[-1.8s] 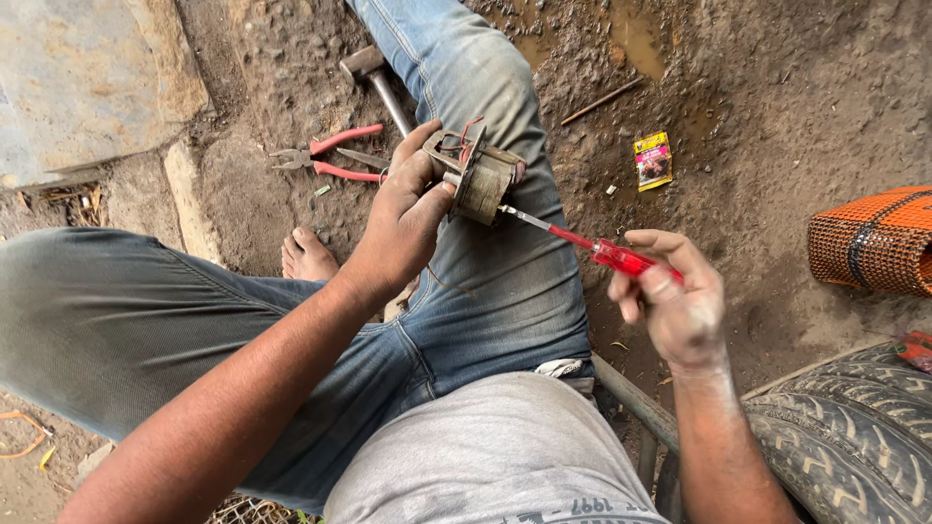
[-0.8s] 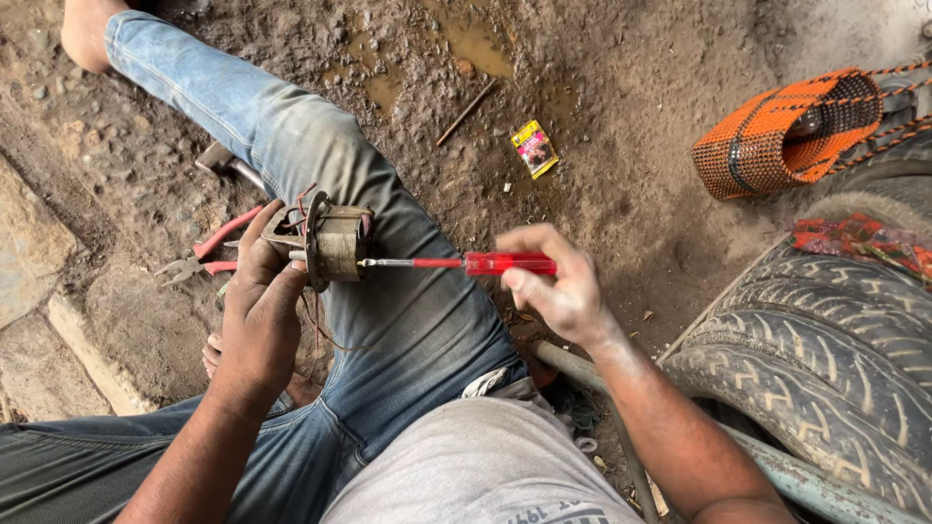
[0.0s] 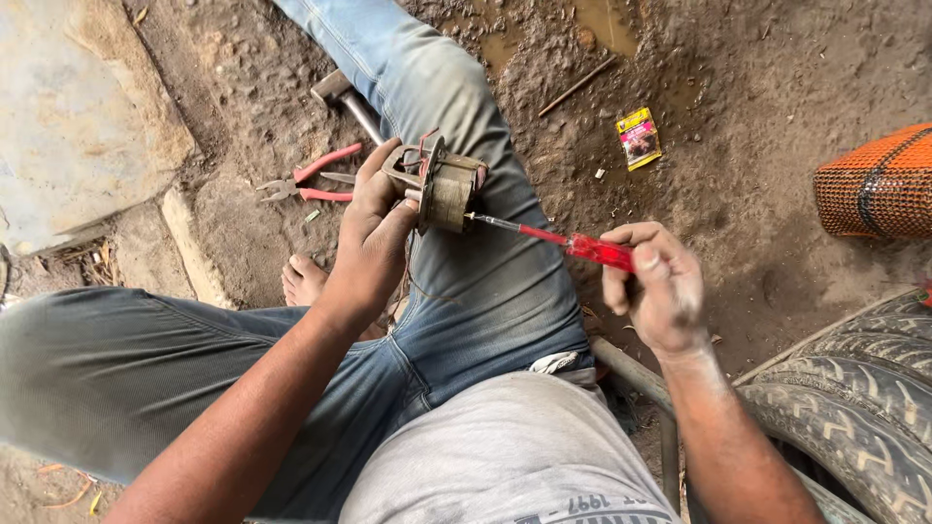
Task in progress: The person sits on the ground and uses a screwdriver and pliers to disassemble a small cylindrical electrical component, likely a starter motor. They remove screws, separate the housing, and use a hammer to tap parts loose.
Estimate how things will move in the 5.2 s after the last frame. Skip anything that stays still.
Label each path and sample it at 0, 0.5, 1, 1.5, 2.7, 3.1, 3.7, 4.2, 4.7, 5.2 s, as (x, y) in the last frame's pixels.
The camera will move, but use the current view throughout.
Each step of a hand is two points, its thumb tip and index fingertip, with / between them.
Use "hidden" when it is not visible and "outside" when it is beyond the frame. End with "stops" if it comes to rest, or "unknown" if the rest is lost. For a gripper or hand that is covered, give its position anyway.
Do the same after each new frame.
red-handled screwdriver: (574, 245) (579, 241) (581, 242) (583, 242) (596, 218) (516, 236) (536, 230) (556, 231) (604, 214) (602, 230)
motor stator with wires: (454, 194) (457, 197) (459, 197) (460, 198) (462, 198) (471, 194) stops
ring-shaped metal motor housing: (419, 178) (423, 182) (425, 181) (427, 182) (427, 181) (435, 176) stops
long thin screw: (470, 215) (470, 215) (470, 215) (470, 215) (470, 215) (482, 223) (481, 224) (494, 225) (544, 197) hidden
left hand: (409, 209)/(425, 192) (414, 207)/(432, 192) (418, 207)/(429, 203) (418, 207)/(428, 203) (422, 209)/(429, 208) (433, 209)/(439, 195) (432, 209)/(439, 191) (434, 210)/(441, 192) (426, 222)/(436, 204) (426, 216)/(433, 198)
right hand: (637, 251)/(615, 242) (642, 242)/(621, 231) (639, 241)/(629, 217) (645, 245)/(632, 223) (662, 208)/(638, 210) (482, 235)/(492, 215) (494, 227)/(501, 217) (512, 230)/(519, 223) (570, 211)/(575, 203) (576, 233)/(590, 225)

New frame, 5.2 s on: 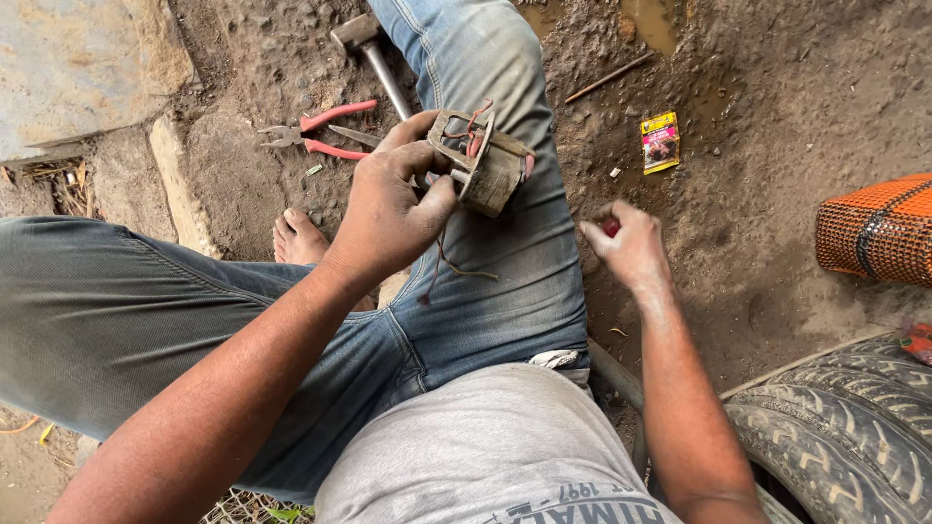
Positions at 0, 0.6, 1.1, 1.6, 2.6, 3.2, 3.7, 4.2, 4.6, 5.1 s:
red-handled screwdriver: (610, 227) (593, 209) (585, 214) (567, 267) (640, 189) (632, 182) (641, 183) (640, 194) (629, 200) (637, 192)
motor stator with wires: (499, 175) (533, 179) (542, 192) (523, 221) (493, 233) (499, 233) (503, 233) (505, 236) (505, 249) (493, 244)
ring-shaped metal motor housing: (465, 147) (514, 174) (524, 192) (485, 211) (455, 236) (461, 236) (465, 237) (468, 236) hidden hidden
left hand: (447, 183)/(457, 165) (458, 199)/(474, 178) (479, 202)/(484, 156) (511, 269)/(494, 153) (506, 250)/(514, 192) (508, 245)/(511, 194) (514, 247)/(517, 195) (518, 245)/(521, 198) (500, 230)/(510, 198) (483, 220)/(491, 190)
right hand: (584, 227)/(599, 220) (543, 221)/(554, 145) (534, 238)/(552, 152) (514, 265)/(537, 199) (792, 171)/(731, 164) (784, 156)/(726, 153) (790, 160)/(739, 141) (793, 178)/(733, 170) (803, 165)/(713, 213) (783, 132)/(706, 184)

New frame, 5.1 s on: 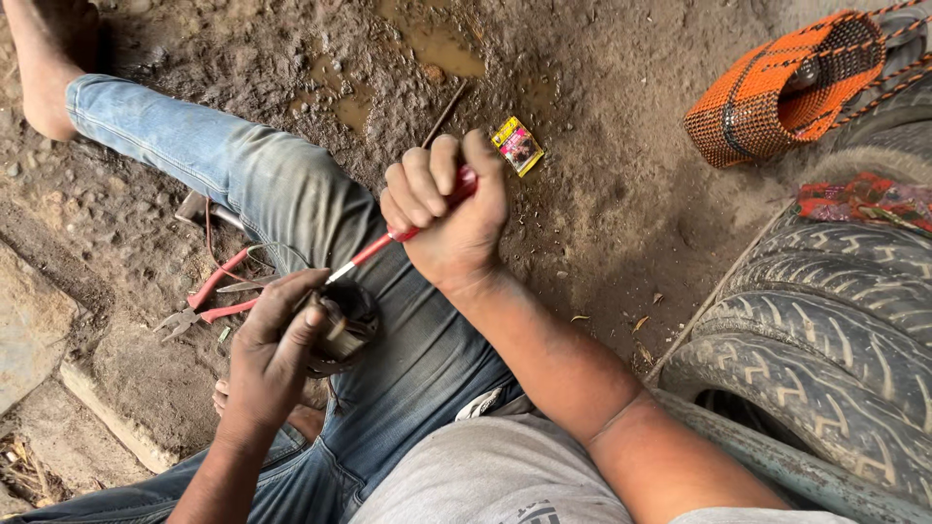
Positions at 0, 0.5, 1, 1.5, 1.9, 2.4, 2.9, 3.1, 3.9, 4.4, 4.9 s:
red-handled screwdriver: (399, 233) (418, 231) (424, 249) (423, 246) (452, 252) (474, 248) (469, 248) (470, 242) (469, 248) (468, 251) (466, 244)
motor stator with wires: (344, 323) (349, 324) (349, 336) (346, 335) (339, 329) (367, 329) stops
ring-shaped metal motor housing: hidden hidden hidden hidden (308, 342) (334, 343) stops
left hand: (319, 311)/(319, 278) (333, 315)/(330, 279) (323, 319)/(320, 284) (333, 320)/(319, 272) (362, 341)/(285, 265) (314, 355)/(315, 294) (330, 323)/(320, 306) (331, 322)/(321, 309) (324, 328)/(321, 307) (326, 327)/(318, 314) (326, 328)/(324, 301)
right hand: (480, 126)/(450, 197) (461, 210)/(458, 195) (460, 226)/(457, 215) (475, 226)/(460, 210) (500, 224)/(490, 205) (518, 225)/(514, 206) (513, 223)/(508, 207) (514, 207)/(506, 207) (513, 219)/(503, 204) (513, 222)/(502, 217) (513, 209)/(503, 209)

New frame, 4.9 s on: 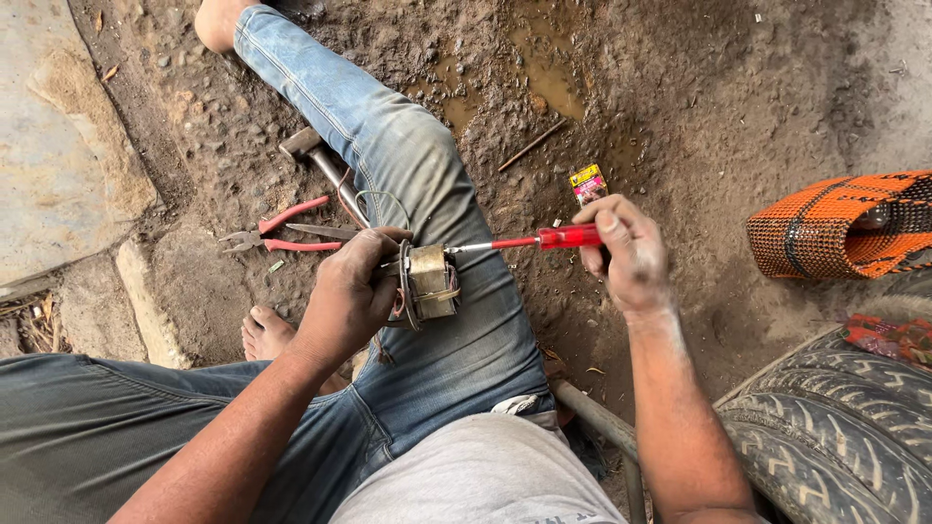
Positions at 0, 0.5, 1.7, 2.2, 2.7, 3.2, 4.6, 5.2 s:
right hand: (597, 220)/(586, 218) (594, 223)/(584, 214) (602, 234)/(597, 217) (602, 231)/(596, 208) (600, 233)/(604, 211) (610, 224)/(606, 215) (611, 224)/(610, 204) (615, 196)/(613, 190)

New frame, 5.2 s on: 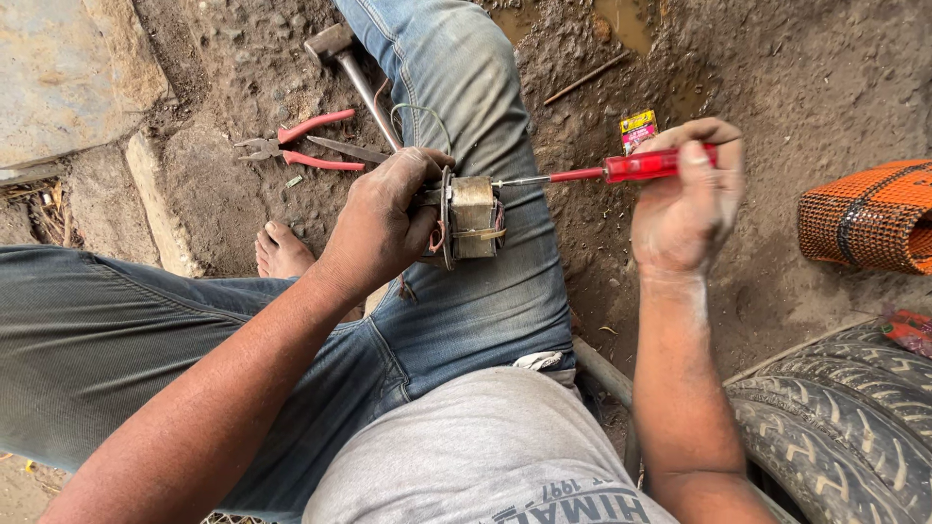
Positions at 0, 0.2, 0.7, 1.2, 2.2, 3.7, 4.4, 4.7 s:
red-handled screwdriver: (610, 170) (631, 175) hidden hidden hidden (545, 263) (565, 232) (645, 210)
motor stator with wires: (475, 218) (477, 217) (500, 227) (505, 229) (500, 232) (503, 259) (526, 227) (648, 156)
ring-shaped metal motor housing: (441, 217) (444, 215) (467, 242) (475, 247) (467, 244) (411, 216) (203, 136) (231, 129)
long thin screw: (497, 183) (497, 183) (517, 207) (531, 204) (552, 200) hidden hidden hidden
left hand: (434, 199)/(446, 164) (438, 198)/(448, 165) (462, 230)/(464, 193) (467, 232)/(470, 198) (464, 235)/(465, 197) (403, 182)/(412, 169) (166, 97)/(215, 15) (211, 72)/(245, 9)
right hand: (693, 143)/(691, 135) (735, 141)/(741, 123) (525, 218)/(524, 202) (524, 215)/(527, 200) (572, 208)/(588, 204) (497, 305)/(492, 227) (519, 269)/(513, 203) (664, 153)/(647, 141)

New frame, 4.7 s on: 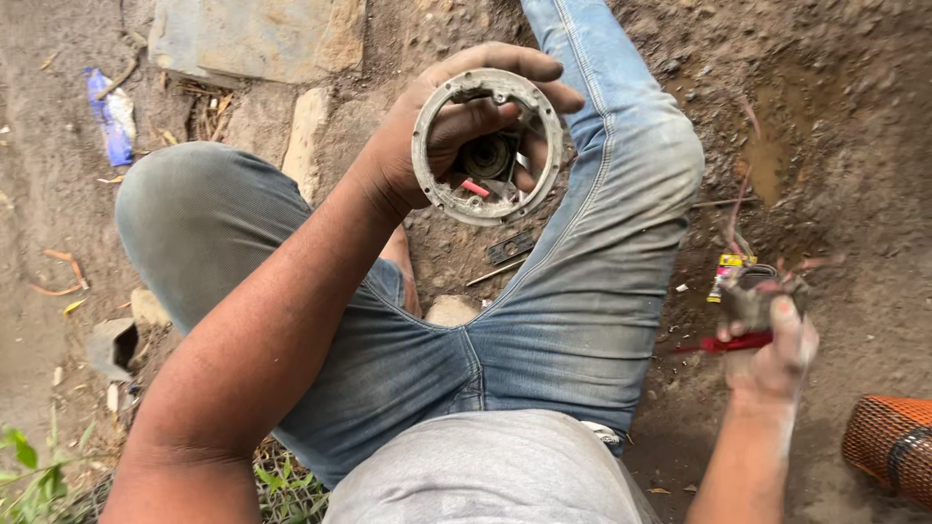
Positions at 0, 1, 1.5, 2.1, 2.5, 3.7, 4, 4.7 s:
ring-shaped metal motor housing: (488, 147) (521, 153) (547, 138) (541, 135) (538, 134) (522, 136) (522, 136) (526, 153)
left hand: (510, 108)/(545, 72) (527, 137)/(553, 99) (511, 122)/(512, 132) (528, 143)/(513, 141) (515, 130)/(511, 143) (485, 104)/(535, 158) (486, 102)/(537, 159) (521, 169)/(537, 143)
right hand: (773, 303)/(757, 285) (574, 247)/(626, 180) (577, 141)/(556, 131) (573, 132)/(551, 130) (577, 130)/(546, 118) (587, 154)/(567, 130) (588, 156)/(567, 133) (578, 161)/(573, 141)

